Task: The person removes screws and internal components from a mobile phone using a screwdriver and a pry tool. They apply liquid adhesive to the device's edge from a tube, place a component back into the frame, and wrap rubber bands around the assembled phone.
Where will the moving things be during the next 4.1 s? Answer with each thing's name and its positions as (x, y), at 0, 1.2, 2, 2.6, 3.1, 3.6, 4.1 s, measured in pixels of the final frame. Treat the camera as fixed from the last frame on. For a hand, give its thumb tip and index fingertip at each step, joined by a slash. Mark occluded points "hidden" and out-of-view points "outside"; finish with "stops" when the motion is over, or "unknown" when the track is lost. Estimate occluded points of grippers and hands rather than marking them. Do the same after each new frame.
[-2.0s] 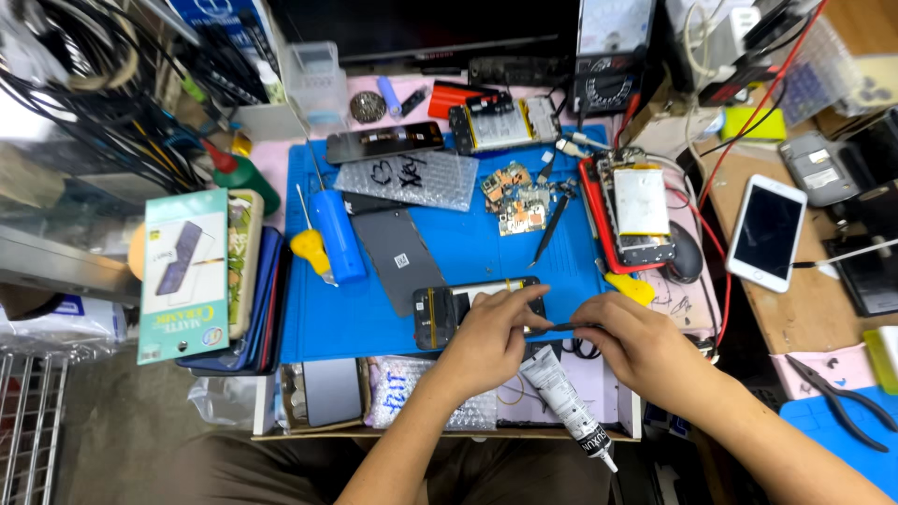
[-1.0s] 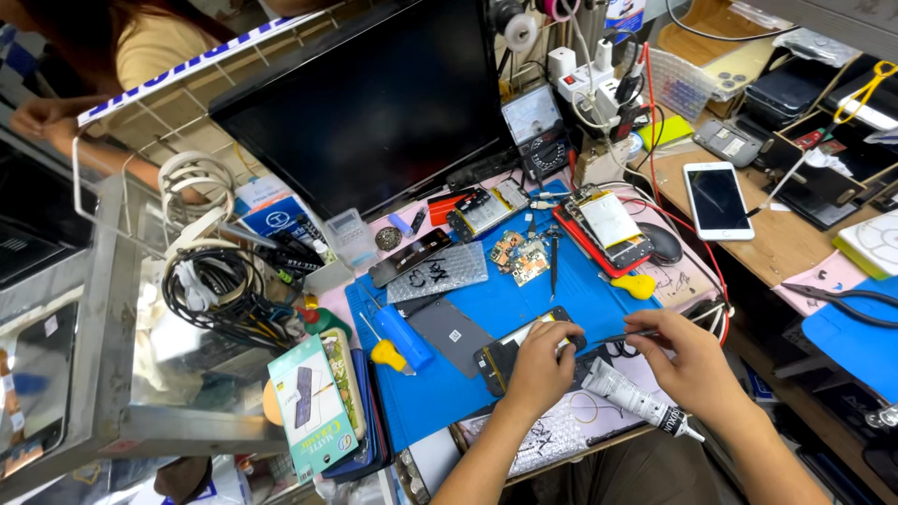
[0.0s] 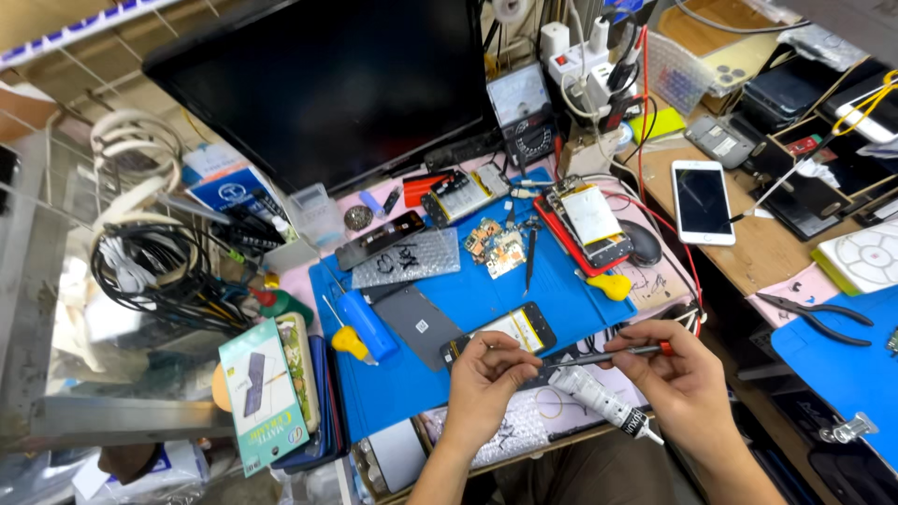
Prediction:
slim gray precision screwdriver with red cap: (615, 353) (564, 336) (564, 334) (564, 335) (591, 333) stops
left hand: (531, 366)/(516, 346) (522, 350)/(541, 330) (526, 352)/(541, 326) (531, 356)/(543, 326) (552, 343)/(547, 341) (534, 334)/(526, 316) (537, 335)/(531, 325)
right hand: (624, 361)/(624, 333) (563, 340)/(558, 330) (561, 335)/(560, 325) (566, 336)/(566, 326) (591, 338)/(590, 325) (602, 332)/(601, 315) (594, 341)/(592, 328)

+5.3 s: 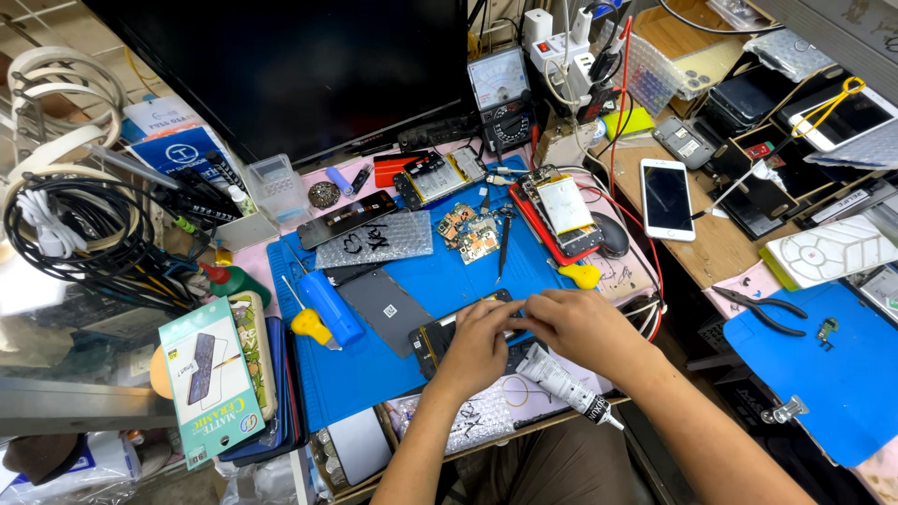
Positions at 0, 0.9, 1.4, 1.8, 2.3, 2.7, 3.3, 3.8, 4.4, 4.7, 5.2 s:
opened black phone with exposed battery and rubber bands: (466, 334) (467, 346) (474, 348) (481, 350) (472, 343) (470, 343) (466, 337) (468, 339) (468, 339) (477, 339) (481, 343)
slim gray precision screwdriver with red cap: (528, 317) hidden hidden hidden (475, 282) (480, 293) (485, 311) (483, 321) (479, 320) (540, 316) (545, 325)
left hand: (500, 336)/(522, 303) (475, 373)/(474, 324) (471, 373)/(470, 327) (476, 375)/(472, 330) (472, 364)/(469, 318) (472, 364)/(469, 318) (437, 323)/(429, 306) (437, 324)/(434, 321) (448, 334)/(443, 323) (469, 372)/(456, 319) (471, 375)/(461, 327)
right hand: (521, 325)/(536, 317) (522, 324)/(526, 308) (551, 357)/(531, 330) (561, 379)/(545, 359) (489, 293)/(482, 278) (494, 304)/(487, 293) (493, 318)/(486, 304) (491, 329)/(483, 313) (473, 336)/(466, 310) (539, 328)/(533, 305) (541, 337)/(532, 318)

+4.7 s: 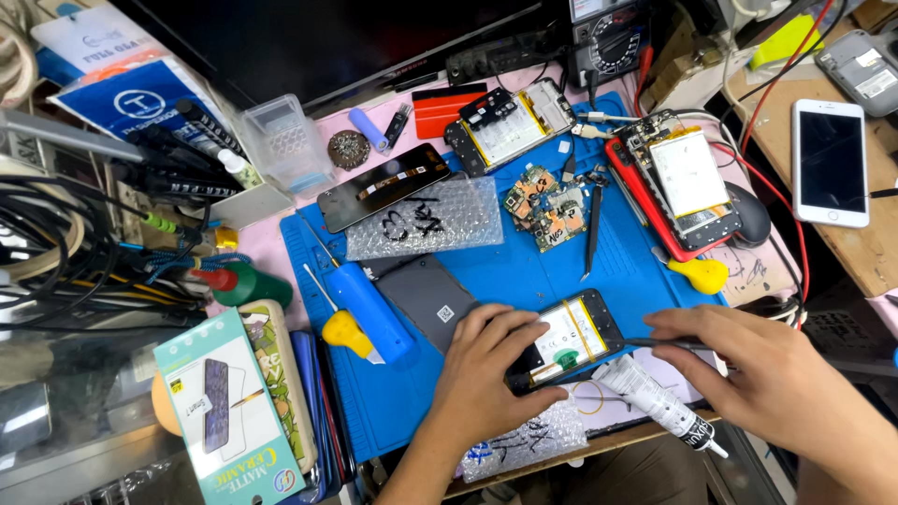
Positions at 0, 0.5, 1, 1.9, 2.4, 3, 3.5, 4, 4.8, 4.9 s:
slim gray precision screwdriver with red cap: (668, 344) (668, 351) (663, 352) (653, 354) (637, 349) (619, 344) (611, 330) (607, 332) (560, 369) (562, 366)
left hand: (557, 398)/(543, 330) (556, 396)/(547, 336) (555, 395)/(545, 337) (559, 392)/(546, 334) (561, 392)/(548, 334) (471, 346)/(487, 305) (522, 408)/(505, 360) (508, 406)/(492, 366) (491, 384)/(474, 360) (491, 381)/(479, 373)
right hand: (664, 360)/(657, 327) (661, 367)/(649, 339) (662, 372)/(648, 342) (648, 379)/(650, 349) (628, 365)/(623, 328) (614, 346)/(605, 325) (608, 335)/(600, 312) (608, 340)/(605, 319) (585, 379)/(570, 357) (583, 378)/(569, 356)

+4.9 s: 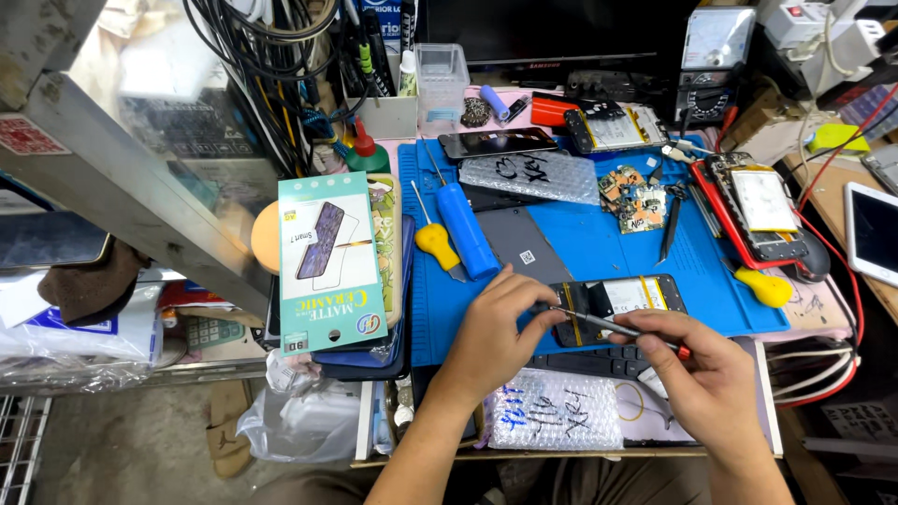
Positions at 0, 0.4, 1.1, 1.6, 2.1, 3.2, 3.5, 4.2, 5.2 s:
slim gray precision screwdriver with red cap: (624, 330) (631, 322) (630, 318) (628, 322) (617, 320) (603, 317) hidden hidden (666, 272)
left hand: (562, 316)/(551, 305) (552, 315)/(552, 310) (555, 328)/(561, 319) (525, 326)/(564, 286) (533, 329)/(560, 295) (570, 360)/(556, 275) (569, 360)/(548, 271) (570, 361)/(552, 274) (550, 315)/(550, 281)
right hand: (645, 343)/(634, 319) (651, 329)/(668, 293) (639, 323)/(647, 291) (635, 326)/(640, 297) (618, 326)/(626, 299) (599, 332)/(584, 305) (583, 332)/(577, 306) (575, 321)/(581, 296) (677, 279)/(680, 269)

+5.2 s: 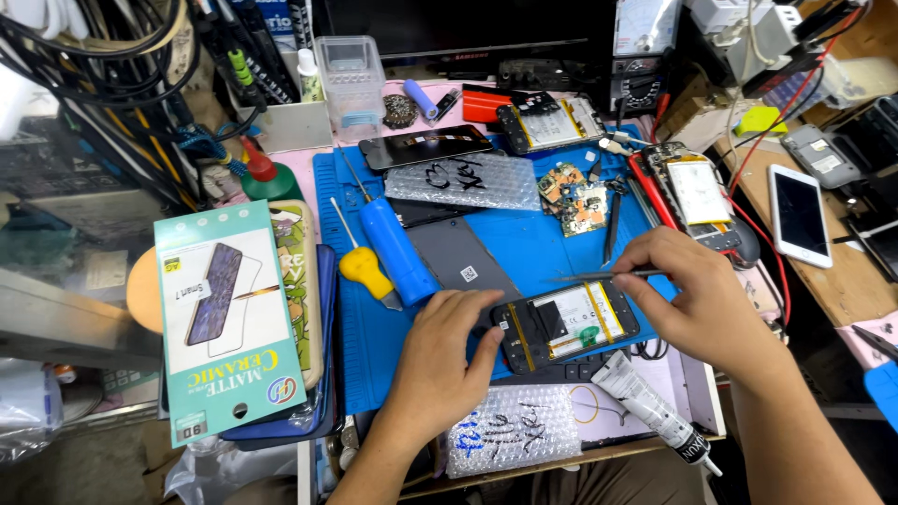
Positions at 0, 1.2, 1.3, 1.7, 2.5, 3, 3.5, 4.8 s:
slim gray precision screwdriver with red cap: (612, 275) (556, 319) (556, 319) (560, 318) (541, 329) (540, 324) stops
left hand: (495, 333)/(493, 295) (503, 335)/(493, 327) (504, 334)/(494, 328) (498, 331)/(491, 325) (507, 346)/(513, 332) (495, 337)/(507, 329) stops
right hand: (623, 282)/(625, 271) (580, 332)/(571, 318) (583, 332)/(574, 318) (588, 331)/(582, 319) (574, 352)/(549, 331) (559, 335)/(536, 322) (568, 332)/(544, 317) (563, 331)/(543, 315)

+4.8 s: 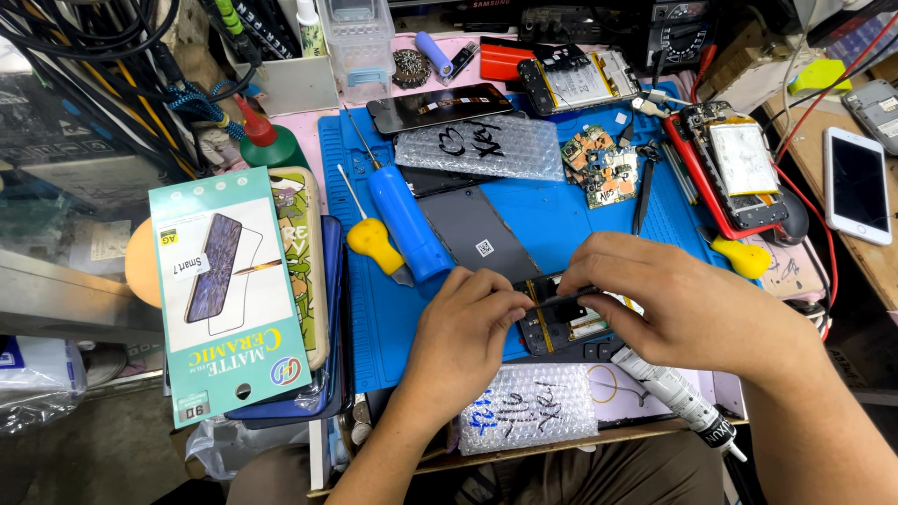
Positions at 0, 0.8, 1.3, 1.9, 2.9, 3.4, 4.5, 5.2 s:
right hand: (588, 310)/(567, 293) (590, 318)/(564, 302) (591, 315)/(565, 299) (563, 331)/(558, 312) (603, 332)/(576, 313) (593, 323)/(562, 302) (562, 318)/(528, 282) (548, 325)/(528, 294)

